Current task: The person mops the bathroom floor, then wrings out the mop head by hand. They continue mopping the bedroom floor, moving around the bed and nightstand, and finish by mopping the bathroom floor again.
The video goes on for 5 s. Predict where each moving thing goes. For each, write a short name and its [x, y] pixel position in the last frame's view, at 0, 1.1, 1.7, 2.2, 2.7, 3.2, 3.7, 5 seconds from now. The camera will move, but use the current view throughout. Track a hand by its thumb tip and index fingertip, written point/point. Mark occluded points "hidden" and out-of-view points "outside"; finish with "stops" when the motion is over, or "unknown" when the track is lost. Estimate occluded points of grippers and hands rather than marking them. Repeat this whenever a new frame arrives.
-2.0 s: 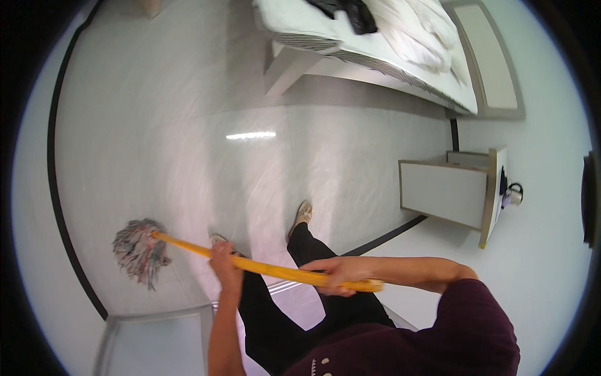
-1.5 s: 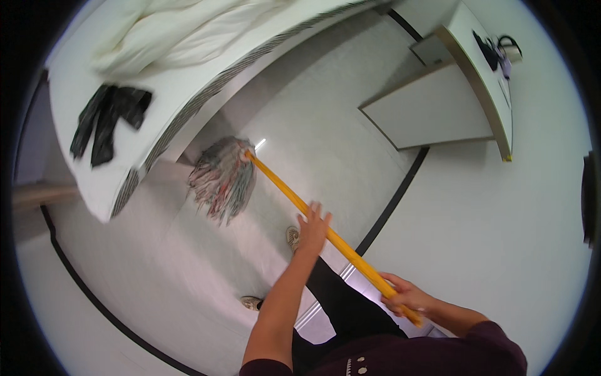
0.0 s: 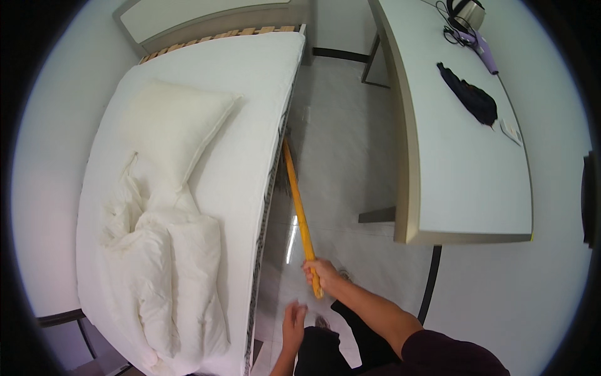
string mop with yellow handle: [300, 214] [293, 172] [321, 97] [332, 117] [314, 158] [363, 98] [326, 101] [312, 43]
left hand: [303, 310]/[298, 302] [296, 234]/[292, 240] [307, 143]/[300, 140] [310, 181]/[304, 177] [243, 239]/[237, 235] [318, 121]/[320, 115] [243, 121]/[246, 117] [258, 35]/[258, 36]
right hand: [304, 266]/[306, 265] [287, 179]/[287, 181] [316, 102]/[316, 104] [320, 135]/[326, 136] [283, 188]/[282, 191] [354, 106]/[353, 109] [300, 116]/[300, 119] [300, 55]/[302, 58]

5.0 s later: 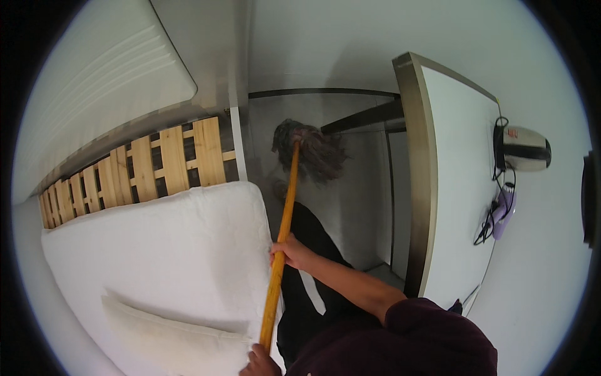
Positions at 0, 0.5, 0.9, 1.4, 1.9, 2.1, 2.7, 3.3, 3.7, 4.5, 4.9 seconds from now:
string mop with yellow handle: [285, 230] [286, 141] [342, 105] [323, 124] [283, 214] [286, 250] [337, 240] [346, 276] [316, 295] [332, 320] [329, 334]
left hand: [256, 350]/[252, 345] [197, 214]/[196, 212] [295, 120]/[295, 114] [262, 156]/[262, 149] [238, 321]/[234, 320] [253, 370]/[252, 367] [280, 297]/[284, 289] [314, 283]/[315, 278] [262, 366]/[263, 358] outside/[297, 373] outside
right hand: [270, 248]/[272, 244] [272, 150]/[273, 145] [337, 106]/[333, 107] [303, 128]/[300, 132] [260, 233]/[259, 241] [276, 225]/[275, 231] [348, 213]/[346, 214] [354, 264]/[356, 268] [311, 275]/[312, 278] [329, 292]/[329, 292] [331, 305]/[331, 306]

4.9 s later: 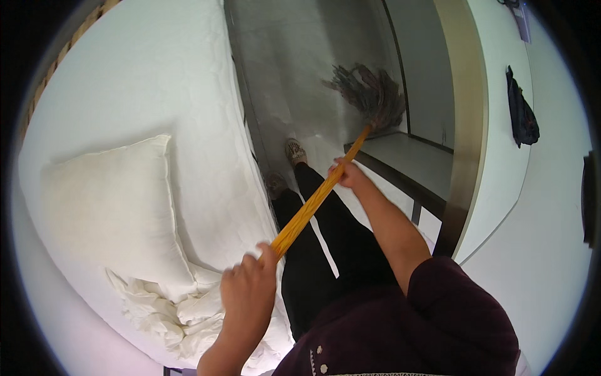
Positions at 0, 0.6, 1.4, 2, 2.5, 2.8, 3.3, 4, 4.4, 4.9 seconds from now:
string mop with yellow handle: [331, 181] [297, 186] [327, 216] [322, 289] [316, 269] [302, 218] [316, 274] [332, 318] [343, 289] [399, 260]
left hand: [256, 267]/[257, 251] [296, 315]/[287, 304] [342, 310]/[332, 306] [362, 356]/[354, 356] [362, 347]/[357, 345] [350, 274]/[344, 278] [345, 311]/[351, 315] [371, 363]/[368, 365] [355, 353]/[349, 355] [392, 332]/[389, 332]
right hand: [334, 158]/[334, 161] [284, 157]/[286, 159] [316, 193]/[325, 177] [324, 310]/[329, 294] [315, 281]/[316, 260] [294, 211]/[294, 197] [309, 274]/[310, 263] [334, 332]/[335, 329] [338, 303]/[337, 300] [387, 268]/[385, 264]

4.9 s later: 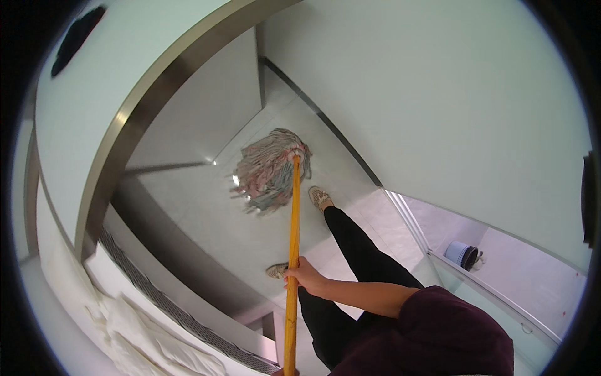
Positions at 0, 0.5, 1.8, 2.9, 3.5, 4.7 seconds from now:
string mop with yellow handle: [294, 249] [272, 126] [377, 232] [384, 258] [269, 310] [417, 259]
left hand: [304, 374]/[298, 373] [317, 211]/[321, 217] [361, 247]/[367, 226] [402, 263]/[403, 260] [269, 302]/[263, 298] [428, 259]/[428, 261]
right hand: [283, 267]/[287, 260] [257, 131]/[264, 124] [409, 297]/[397, 300] [469, 310]/[463, 296] [333, 305]/[314, 299] [473, 326]/[473, 308]

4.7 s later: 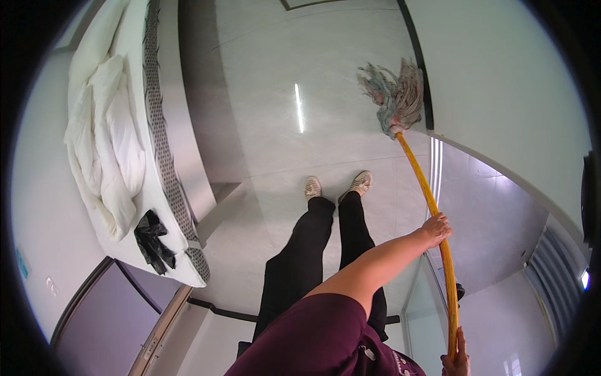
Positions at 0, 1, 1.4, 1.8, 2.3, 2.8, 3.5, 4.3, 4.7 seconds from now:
string mop with yellow handle: [434, 211] [251, 199] [353, 200] [422, 222] [271, 197] [272, 190] [425, 203] [288, 189] [253, 202]
left hand: [441, 233]/[439, 234] [252, 195]/[252, 188] [367, 211]/[370, 206] [439, 244]/[439, 243] [278, 198]/[276, 195] [269, 187]/[271, 180] [432, 224]/[431, 223] [301, 192]/[299, 186] [254, 199]/[253, 193]
right hand: [445, 356]/[461, 330] [317, 235]/[298, 216] [425, 302]/[427, 274] [475, 339]/[480, 319] [343, 250]/[332, 224] [342, 240]/[334, 217] [439, 327]/[450, 306] [364, 265]/[361, 235] [313, 246]/[306, 222]

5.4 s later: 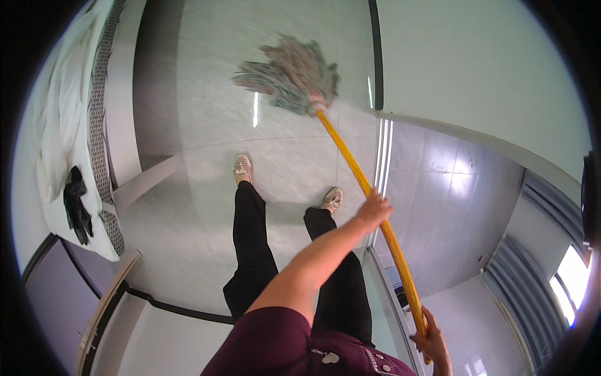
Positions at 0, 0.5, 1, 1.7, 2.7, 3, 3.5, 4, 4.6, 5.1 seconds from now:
string mop with yellow handle: [374, 202] [390, 230] [262, 234] [313, 218] [290, 221] [286, 278] [339, 299] [394, 220] [446, 197] [377, 285]
left hand: [382, 214]/[387, 211] [395, 232]/[397, 229] [278, 220]/[271, 221] [319, 206]/[310, 201] [305, 195]/[301, 193] [294, 254]/[288, 257] [348, 277]/[343, 283] [399, 195]/[393, 195] [460, 184]/[457, 182] [380, 270]/[369, 272]
right hand: [415, 336]/[422, 311] [471, 339]/[481, 324] [348, 286]/[344, 257] [447, 249]/[425, 237] [417, 273]/[387, 258] [349, 287]/[322, 288] [364, 296]/[348, 301] [524, 223]/[507, 219] [559, 226]/[551, 208] [429, 278]/[410, 282]

